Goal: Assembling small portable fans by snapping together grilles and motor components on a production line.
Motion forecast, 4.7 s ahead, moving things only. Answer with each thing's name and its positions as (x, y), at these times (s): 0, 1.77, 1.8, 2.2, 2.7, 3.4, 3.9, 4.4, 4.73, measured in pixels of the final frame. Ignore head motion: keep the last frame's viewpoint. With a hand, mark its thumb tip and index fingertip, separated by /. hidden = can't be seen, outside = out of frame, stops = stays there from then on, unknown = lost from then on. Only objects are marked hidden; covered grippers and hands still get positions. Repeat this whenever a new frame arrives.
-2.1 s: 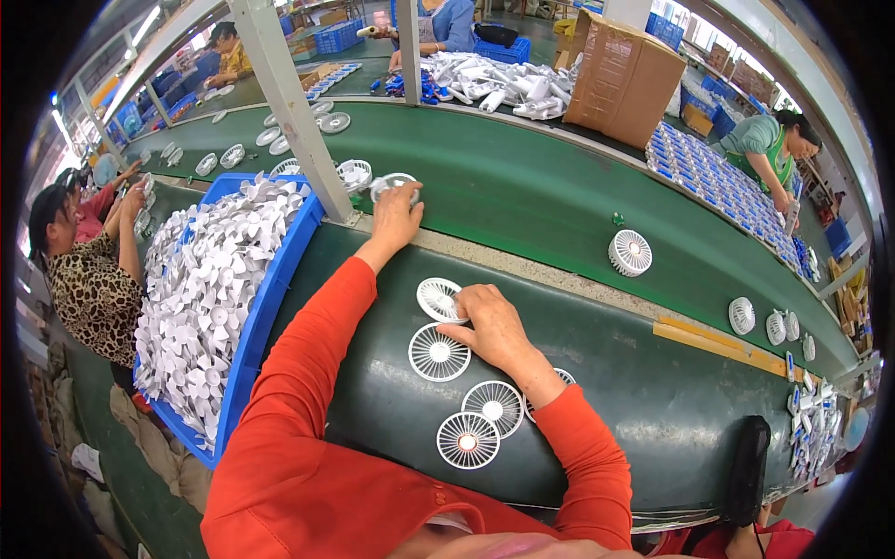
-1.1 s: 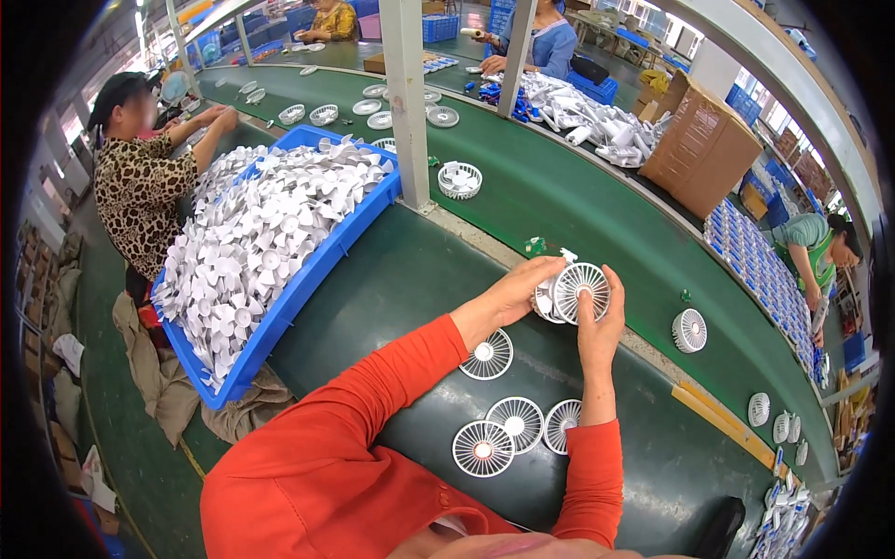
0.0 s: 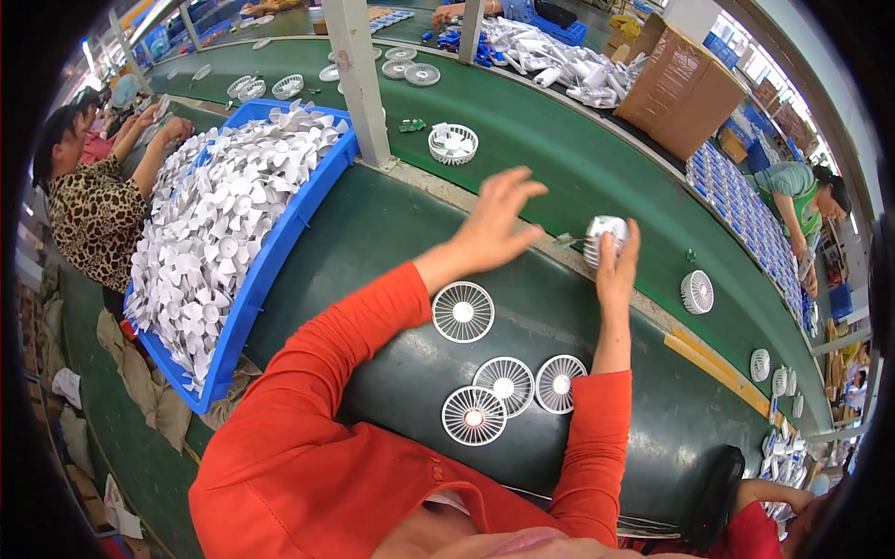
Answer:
white round fan grille: (614, 243) (689, 363) stops
white round fan grille: (463, 312) (551, 243) (551, 244) (556, 238) (695, 338) stops
white round fan grille: (474, 416) (474, 416) (474, 416) (474, 416) (474, 416) (474, 416) (474, 416) (413, 391) (477, 308)
white fan housing with blades: (601, 240) (716, 369) stops
white fan housing with blades: (452, 143) (534, 247) (533, 248) (544, 241) (689, 337) stops
white fan housing with blades: (327, 108) (327, 108) (327, 108) (327, 108) (441, 151) (460, 188) (480, 210) (468, 207) (461, 216)
left hand: (531, 232)/(537, 189) (548, 242)/(551, 220) (556, 256)/(552, 222) (560, 263)/(551, 216) (447, 152)/(460, 137) (450, 164)/(443, 163) (488, 187)/(505, 186) (477, 171)/(502, 172) (477, 171)/(506, 177)
right hand: (602, 234)/(628, 221) (565, 252)/(551, 221) (572, 248)/(546, 225) (578, 232)/(573, 219) (468, 378)/(450, 321) (462, 394)/(464, 365) (443, 403)/(444, 370) (438, 419)/(409, 362) (492, 334)/(493, 270)

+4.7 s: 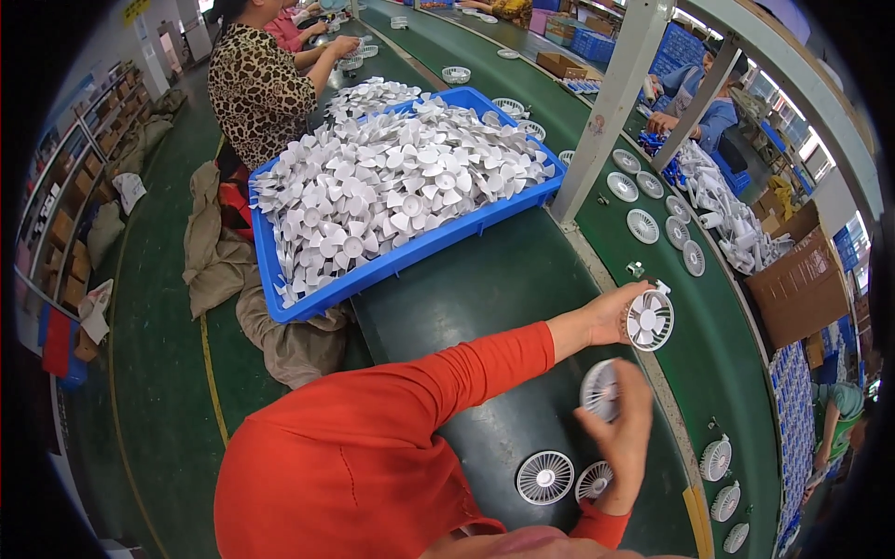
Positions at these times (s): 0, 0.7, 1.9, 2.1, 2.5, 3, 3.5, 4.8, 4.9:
white round fan grille: (603, 391) (669, 379) (740, 500) stops
white fan housing with blades: (647, 320) (658, 375) (736, 500) stops
white fan housing with blades: hidden (620, 198) (620, 198) (620, 198) (620, 198) (620, 198) (620, 198) (672, 267) (668, 260)
white round fan grille: (642, 225) (642, 225) (642, 225) (642, 225) (642, 225) (642, 225) (642, 225) (695, 347) (670, 357)
white round fan grille: (677, 232) (677, 232) (677, 232) (677, 232) (677, 232) (677, 232) (677, 232) (714, 328) (689, 327)
white round fan grille: (694, 259) (694, 259) (694, 259) (694, 259) (694, 259) (694, 259) (694, 259) (729, 337) (700, 331)
left hand: (642, 280)/(659, 297) (665, 351)/(671, 356) (650, 374)/(650, 366) (646, 386)/(650, 370) (643, 390)/(650, 372) (640, 390)/(649, 376) (643, 378)/(647, 372) (639, 249)/(637, 245) (637, 246)/(635, 242)
right hand: (582, 415)/(617, 367) (650, 396)/(686, 357) (658, 391)/(665, 383) (659, 392)/(664, 383) (658, 392)/(663, 383) (656, 392)/(661, 385) (656, 389)/(661, 383) (698, 350)/(705, 352) (673, 357)/(680, 357)

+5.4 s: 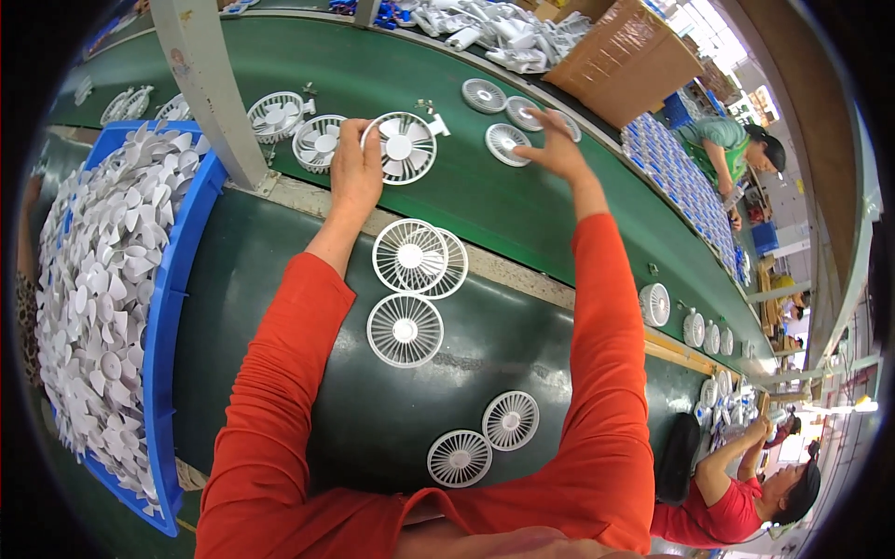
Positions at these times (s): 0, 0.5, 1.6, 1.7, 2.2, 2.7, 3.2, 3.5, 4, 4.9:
white fan housing with blades: (400, 148) (392, 148) (368, 155) (371, 154) (379, 152) (362, 174) (371, 178) (337, 210) (357, 280) (490, 317)
white fan housing with blades: (323, 143) (323, 143) (323, 143) (323, 143) (323, 143) (323, 143) (335, 147) (319, 166) (290, 229) (290, 229)
white round fan grille: (484, 95) (484, 95) (560, 214) (562, 217) (594, 207) (544, 243) (506, 188) (470, 255) (484, 353) (512, 335)
white round fan grille: (526, 113) (509, 217) (500, 294) stops
white round fan grille: (562, 126) (539, 163) (550, 327) stops
white round fan grille: (508, 144) (483, 165) (453, 226) (453, 226) (453, 226) (453, 226) (453, 226) (386, 252) (333, 313) (333, 313)
left hand: (370, 130)/(363, 127) (368, 129)/(361, 125) (384, 132)/(375, 127) (383, 132)/(375, 127) (382, 130)/(374, 126) (354, 146)/(348, 141) (341, 148)/(334, 143) (312, 176)/(306, 170) (323, 220)/(336, 203) (462, 222)/(500, 233)
right hand: (511, 148)/(523, 114) (504, 191)/(506, 183) (562, 222)/(571, 209) (562, 227)/(570, 213) (612, 208)/(600, 214) (564, 238)/(553, 247) (502, 192)/(507, 179) (480, 240)/(478, 220) (477, 274)/(485, 228) (514, 291)/(516, 246)

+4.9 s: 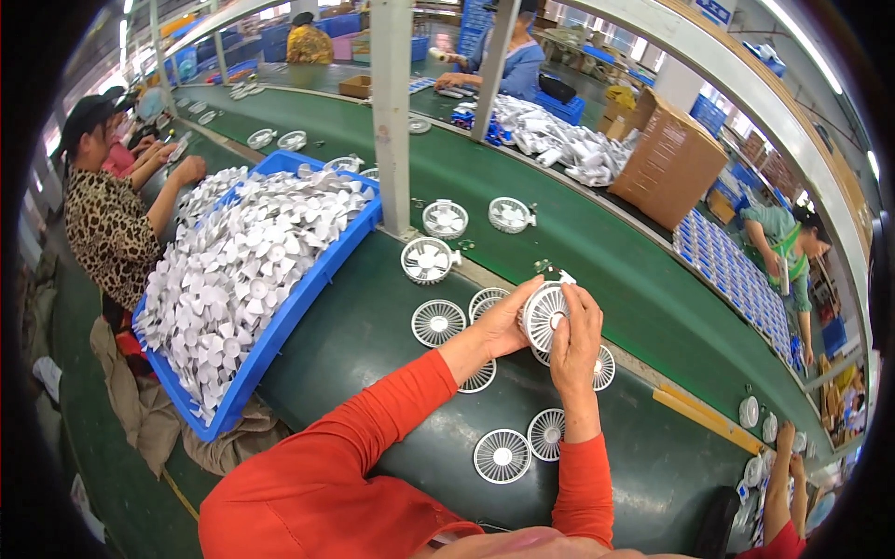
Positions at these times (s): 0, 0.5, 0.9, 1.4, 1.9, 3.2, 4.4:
white fan housing with blades: (541, 313) (542, 314) (549, 314) (540, 309) (731, 382) stops
white fan housing with blades: (509, 214) (509, 214) (509, 214) (509, 214) (559, 244) (539, 320) (716, 369)
white round fan grille: (552, 319) (555, 313) (564, 308) (555, 306) (733, 382) stops
white round fan grille: (545, 351) (545, 351) (545, 351) (545, 351) (545, 351) (558, 316) (718, 368)
left hand: (535, 275)/(559, 286) (536, 286)/(548, 285) (558, 325)/(547, 286) (548, 297)/(547, 285) (557, 232)/(544, 209) (542, 284)/(562, 292) (544, 260)/(542, 237)
right hand: (564, 322)/(566, 289) (555, 339)/(568, 286) (576, 332)/(556, 295) (551, 309)/(554, 282) (541, 363)/(559, 317) (553, 319)/(570, 283) (612, 339)/(633, 317)

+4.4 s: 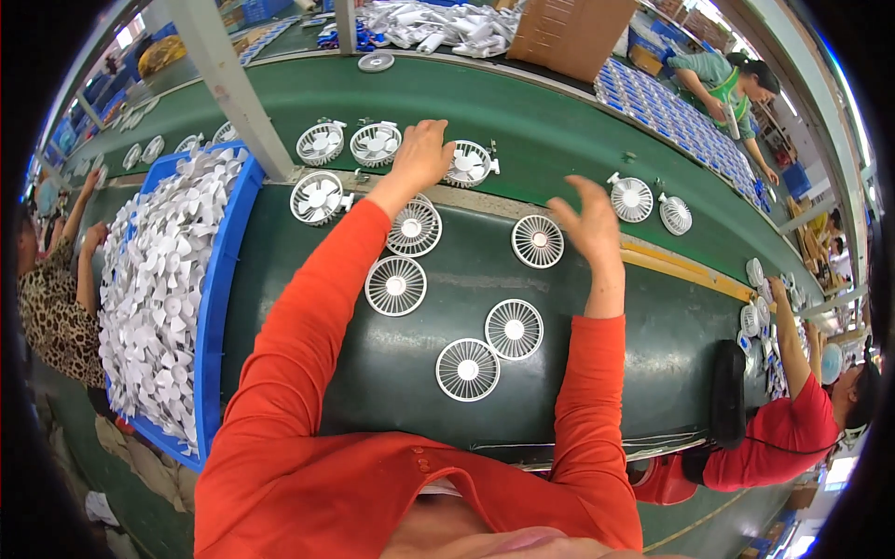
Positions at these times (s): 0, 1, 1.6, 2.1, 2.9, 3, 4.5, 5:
white fan housing with blades: (466, 164) (500, 208) (483, 210) (486, 211) (668, 247) stops
white fan housing with blades: (320, 143) (320, 143) (320, 143) (320, 143) (426, 154) (422, 157) (323, 203) (315, 213)
white round fan grille: (537, 240) (539, 196) (501, 209) (503, 209) (676, 244) stops
white round fan grille: (375, 61) (375, 61) (375, 61) (375, 61) (375, 61) (375, 61) (494, 80) (481, 134)
left hand: (449, 144)/(440, 121) (473, 188)/(483, 191) (462, 176)/(486, 182) (463, 203)/(464, 179) (447, 171)/(452, 164) (445, 170)/(451, 164) (371, 196)/(370, 190) (373, 195)/(372, 192)
right hand: (552, 207)/(569, 178) (537, 192)/(554, 159) (474, 226)/(487, 189) (499, 212)/(481, 178) (540, 206)/(542, 190) (539, 207)/(540, 192) (483, 102)/(493, 88) (491, 146)/(495, 144)

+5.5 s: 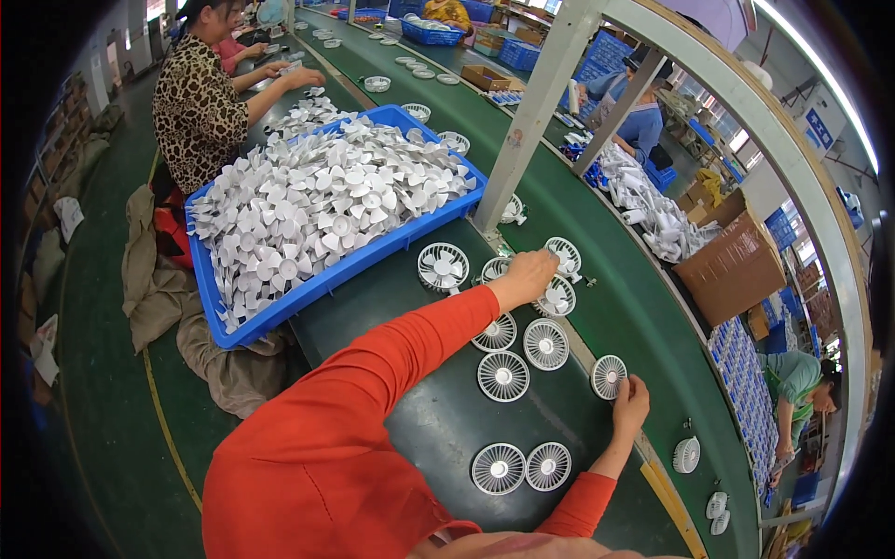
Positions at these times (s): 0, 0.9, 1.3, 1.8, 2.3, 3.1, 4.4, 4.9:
white fan housing with blades: (554, 296) (545, 301) (590, 345) (596, 349) (649, 383) (676, 451) stops
white fan housing with blades: (562, 257) (562, 257) (562, 257) (562, 257) (562, 257) (615, 319) (654, 401) (690, 429)
white fan housing with blades: (509, 210) (509, 210) (509, 210) (509, 210) (509, 210) (509, 210) (509, 210) (585, 317)
white round fan grille: (545, 345) (545, 345) (545, 345) (545, 345) (545, 345) (587, 347) (621, 388) (674, 416)
white round fan grille: (608, 376) (600, 376) (606, 365) (611, 356) (658, 386) (679, 450) stops
left hand: (542, 275)/(547, 268) (539, 280)/(542, 274) (597, 320)/(596, 325) (594, 327)/(606, 320) (622, 319)/(624, 297) (581, 309)/(589, 296) (609, 355)/(614, 333) (581, 298)/(584, 286)
right hand: (620, 380)/(631, 376) (583, 380)/(607, 356) (578, 370)/(624, 338) (577, 366)/(612, 338) (639, 374)/(667, 370) (580, 357)/(588, 350) (628, 383)/(633, 373) (656, 415)/(682, 417)

